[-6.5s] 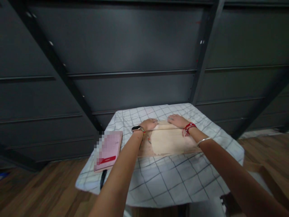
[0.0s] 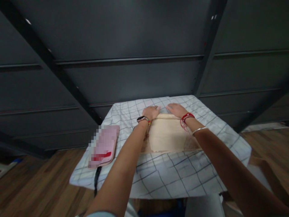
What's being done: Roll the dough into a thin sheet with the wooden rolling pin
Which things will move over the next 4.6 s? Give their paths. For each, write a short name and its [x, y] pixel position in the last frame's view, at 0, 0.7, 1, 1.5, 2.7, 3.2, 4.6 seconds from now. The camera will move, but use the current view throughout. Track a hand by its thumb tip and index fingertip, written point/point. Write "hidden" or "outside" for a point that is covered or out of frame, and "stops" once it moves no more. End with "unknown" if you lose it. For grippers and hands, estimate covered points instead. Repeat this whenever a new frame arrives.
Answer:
wooden rolling pin: [166, 116] [171, 126] [171, 125] [171, 126] [164, 127] [168, 129] [166, 130]
left hand: [160, 107]/[158, 109] [158, 130]/[157, 121] [157, 129]/[157, 121] [156, 129]/[157, 122] [156, 130]/[158, 125] [161, 122]/[162, 118] [159, 123]/[160, 120]
right hand: [166, 107]/[167, 107] [173, 152]/[167, 147] [170, 152]/[170, 153] [173, 148]/[171, 149] [174, 131]/[172, 127] [173, 136]/[170, 128] [172, 133]/[171, 130]

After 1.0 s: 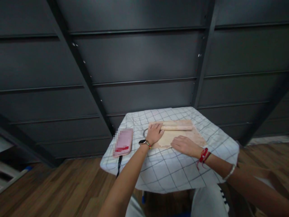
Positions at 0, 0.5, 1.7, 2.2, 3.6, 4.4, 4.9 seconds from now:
wooden rolling pin: [174, 128] [173, 128] [168, 129] [171, 131] [170, 132] [167, 124] [168, 124]
left hand: [163, 131]/[163, 125] [162, 130]/[162, 126] [162, 131]/[163, 128] [165, 125]/[167, 123] [164, 126]/[165, 125] [161, 122]/[161, 121] [163, 123]/[163, 119]
right hand: [173, 146]/[173, 148] [176, 143]/[174, 145] [176, 131]/[174, 129] [175, 135]/[173, 130] [174, 133]/[173, 132] [172, 123]/[170, 124] [173, 125]/[170, 124]

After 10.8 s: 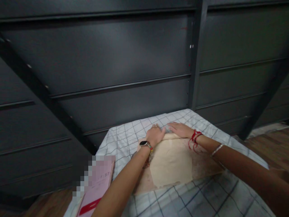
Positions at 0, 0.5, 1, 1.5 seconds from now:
wooden rolling pin: [169, 136] [169, 133] [169, 137] [169, 149]
left hand: [165, 127]/[159, 129] [163, 122]/[159, 128] [162, 130]/[160, 134] [165, 142]/[164, 141]

